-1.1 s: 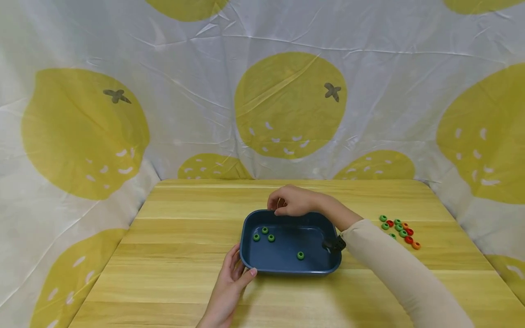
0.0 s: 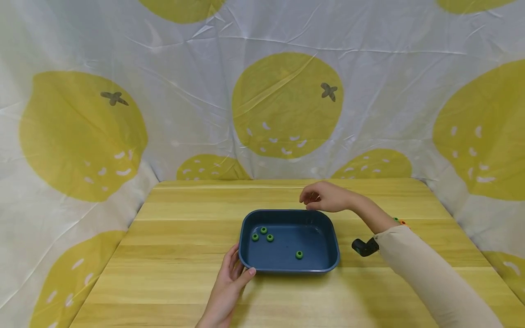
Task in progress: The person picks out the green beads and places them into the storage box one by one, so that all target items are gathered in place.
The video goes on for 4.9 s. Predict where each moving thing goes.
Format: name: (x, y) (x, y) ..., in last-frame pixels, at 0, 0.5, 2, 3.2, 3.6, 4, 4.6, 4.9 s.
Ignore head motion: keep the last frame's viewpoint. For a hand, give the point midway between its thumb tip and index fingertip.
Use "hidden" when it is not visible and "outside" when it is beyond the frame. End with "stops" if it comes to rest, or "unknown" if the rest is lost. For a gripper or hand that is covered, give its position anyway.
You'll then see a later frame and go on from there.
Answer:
green bead: (380, 217) (380, 217) (380, 217) (376, 211) (365, 207) (353, 206) (334, 206) (322, 207)
right hand: (299, 207) (318, 202) (374, 212) (372, 213) (361, 209) (348, 209) (331, 210) (318, 211)

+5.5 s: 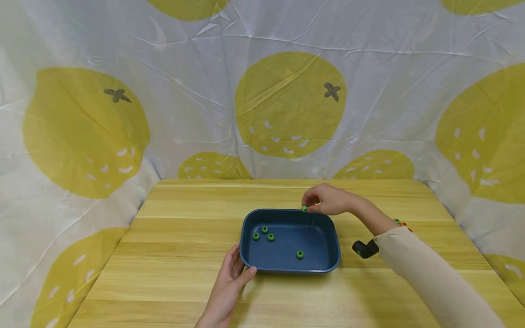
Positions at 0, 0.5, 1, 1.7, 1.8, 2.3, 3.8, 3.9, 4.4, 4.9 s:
green bead: (304, 209) (288, 213) (275, 219) (276, 232) stops
right hand: (301, 212) (283, 215) (272, 217) (286, 213) (288, 213) (302, 211) (353, 209) (356, 210) (369, 216) (377, 224)

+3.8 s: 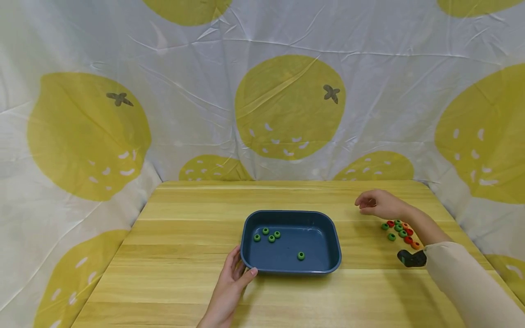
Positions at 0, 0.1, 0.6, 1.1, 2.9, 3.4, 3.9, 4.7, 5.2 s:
green bead: (385, 227) (385, 227) (385, 227) (385, 224) (357, 211) (345, 210) (333, 208) (301, 210) (284, 212)
right hand: (353, 210) (356, 211) (369, 217) (378, 224) (354, 216) (342, 215) (329, 213) (297, 214) (279, 216)

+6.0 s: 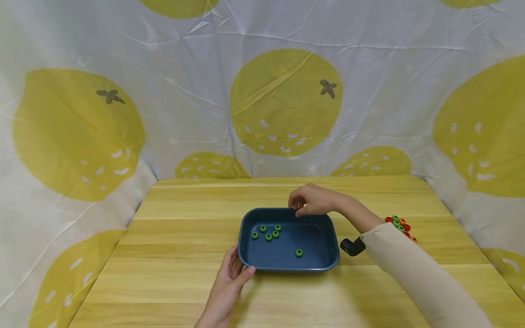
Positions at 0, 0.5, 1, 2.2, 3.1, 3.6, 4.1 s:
green bead: (395, 218) (395, 218) (395, 218) (395, 218) (394, 217) (387, 212) (368, 208)
right hand: (288, 213) (312, 209) (333, 207) (381, 213) (389, 219) (382, 212) (362, 208)

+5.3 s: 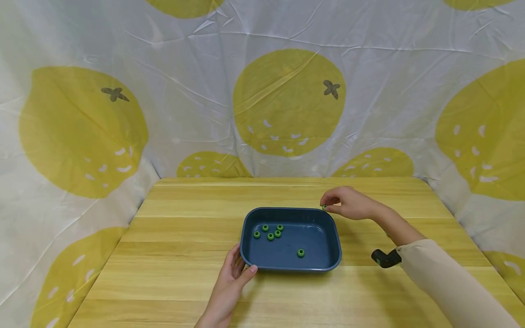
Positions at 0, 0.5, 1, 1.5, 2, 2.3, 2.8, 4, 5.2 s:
green bead: (323, 208) (305, 208) (285, 210) (271, 225) stops
right hand: (318, 209) (299, 209) (279, 212) (270, 211) (281, 212) (289, 212) (309, 209) (360, 216) (383, 234)

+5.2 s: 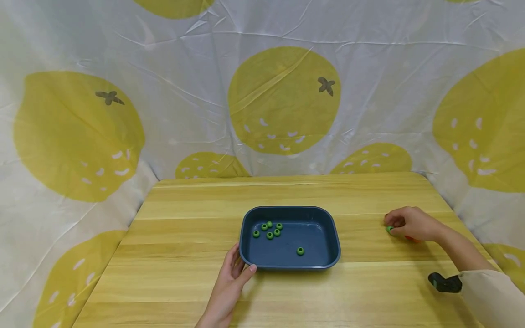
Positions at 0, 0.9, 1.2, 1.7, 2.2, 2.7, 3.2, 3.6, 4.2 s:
green bead: (390, 229) (383, 221) (375, 219) (365, 215) (355, 212) (343, 209) (325, 204) (304, 206) (275, 212)
right hand: (382, 230) (375, 225) (368, 222) (359, 218) (349, 216) (337, 212) (319, 209) (299, 210) (269, 216)

